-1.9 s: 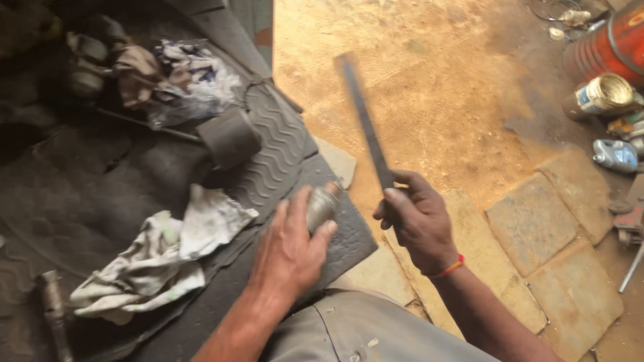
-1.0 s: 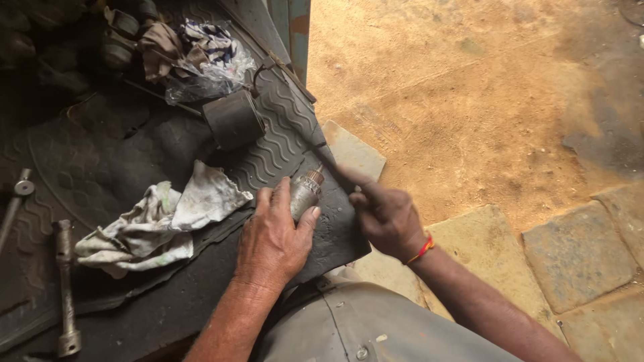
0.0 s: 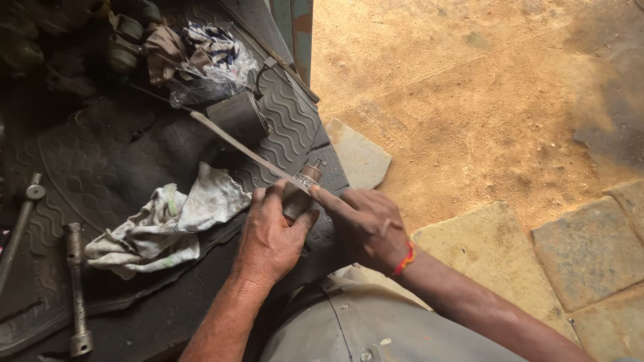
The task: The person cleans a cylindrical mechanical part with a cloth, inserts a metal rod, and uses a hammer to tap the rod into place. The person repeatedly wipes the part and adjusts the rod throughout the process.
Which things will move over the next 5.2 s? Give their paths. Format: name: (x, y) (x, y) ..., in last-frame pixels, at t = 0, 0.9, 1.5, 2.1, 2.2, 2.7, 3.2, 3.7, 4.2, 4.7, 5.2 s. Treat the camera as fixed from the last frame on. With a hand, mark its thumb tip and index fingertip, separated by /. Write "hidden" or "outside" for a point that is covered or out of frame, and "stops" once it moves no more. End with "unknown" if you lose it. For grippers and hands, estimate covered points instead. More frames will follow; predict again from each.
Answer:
cylindrical metal motor armature: (299, 195) (297, 195) (293, 194) (287, 190) (288, 190) (286, 186) (287, 186) (286, 188) (282, 186) (285, 187) (280, 185)
flat hacksaw blade: (268, 165) (281, 162) (276, 168) (277, 169) (261, 168) (267, 159) (262, 162) (262, 172) (256, 166) (258, 151) hidden
left hand: (317, 212)/(285, 179) (313, 210)/(281, 177) (305, 210)/(283, 171) (294, 206)/(267, 180) (296, 203)/(270, 176) (293, 202)/(269, 176) (295, 200)/(268, 173) (290, 203)/(276, 182) (286, 201)/(265, 176) (287, 202)/(267, 177) (278, 195)/(273, 174)
right hand: (334, 207)/(316, 186) (332, 209)/(317, 182) (331, 215)/(313, 192) (328, 201)/(315, 179) (324, 204)/(308, 184) (324, 199)/(307, 178) (322, 199)/(306, 179) (319, 199)/(305, 179) (320, 199)/(302, 180) (317, 201)/(298, 178) (329, 199)/(314, 179)

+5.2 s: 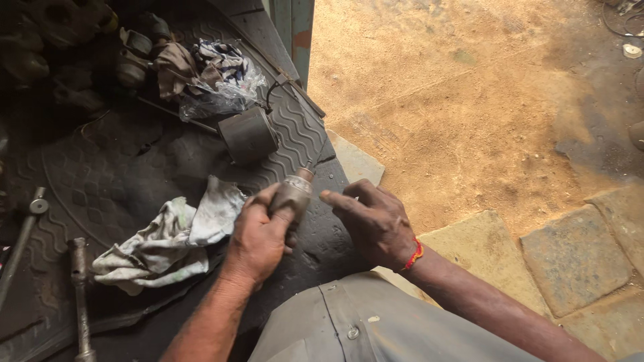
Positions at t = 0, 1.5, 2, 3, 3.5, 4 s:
flat hacksaw blade: hidden (277, 186) (275, 171) (281, 167) (275, 177) (279, 172)
left hand: (291, 206)/(283, 185) (291, 199)/(288, 185) (289, 193)/(289, 181) (283, 192)/(292, 181) stops
right hand: (343, 210)/(329, 192) (332, 203)/(315, 182) (332, 202)/(315, 184) (335, 199)/(323, 182) (329, 195)/(312, 176) (333, 194)/(313, 173)

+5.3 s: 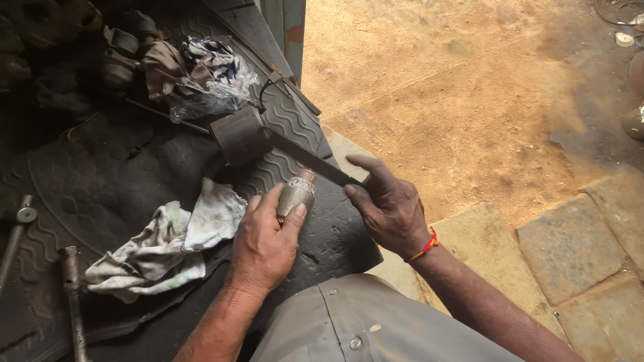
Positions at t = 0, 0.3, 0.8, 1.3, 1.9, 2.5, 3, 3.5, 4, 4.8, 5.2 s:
flat hacksaw blade: (340, 177) (345, 182) (321, 187) (319, 190) (317, 191) (321, 191) (319, 194) (321, 192) (321, 190) (341, 191) (329, 188)
left hand: (302, 209)/(280, 187) (298, 207)/(275, 188) (296, 204)/(274, 185) (294, 205)/(277, 188) (292, 203)/(280, 187) (291, 202)/(277, 186) (291, 201)/(281, 188) (290, 199)/(285, 188) (289, 199)/(282, 188) (294, 202)/(283, 197) (301, 198)/(285, 189)
right hand: (354, 189)/(352, 171) (354, 192)/(349, 175) (340, 206)/(316, 180) (336, 205)/(316, 190) (334, 203)/(318, 184) (334, 201)/(317, 184) (333, 203)/(315, 188) (334, 206)/(319, 188) (342, 204)/(323, 181) (340, 196)/(331, 163) (327, 196)/(314, 162)

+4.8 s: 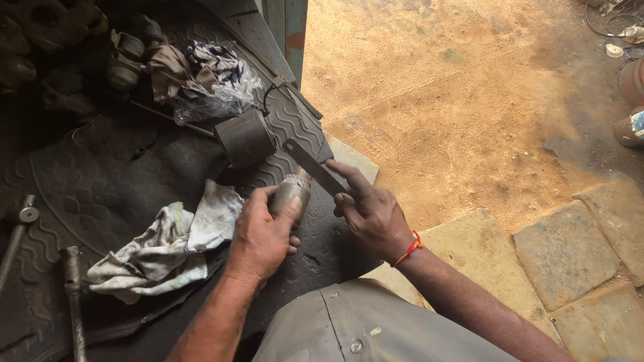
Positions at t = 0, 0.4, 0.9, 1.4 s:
flat hacksaw blade: (340, 191) (328, 189) (330, 193) (326, 195)
right hand: (339, 196)/(330, 163) (326, 196)/(314, 162) (330, 201)/(316, 169) (328, 199)/(315, 168)

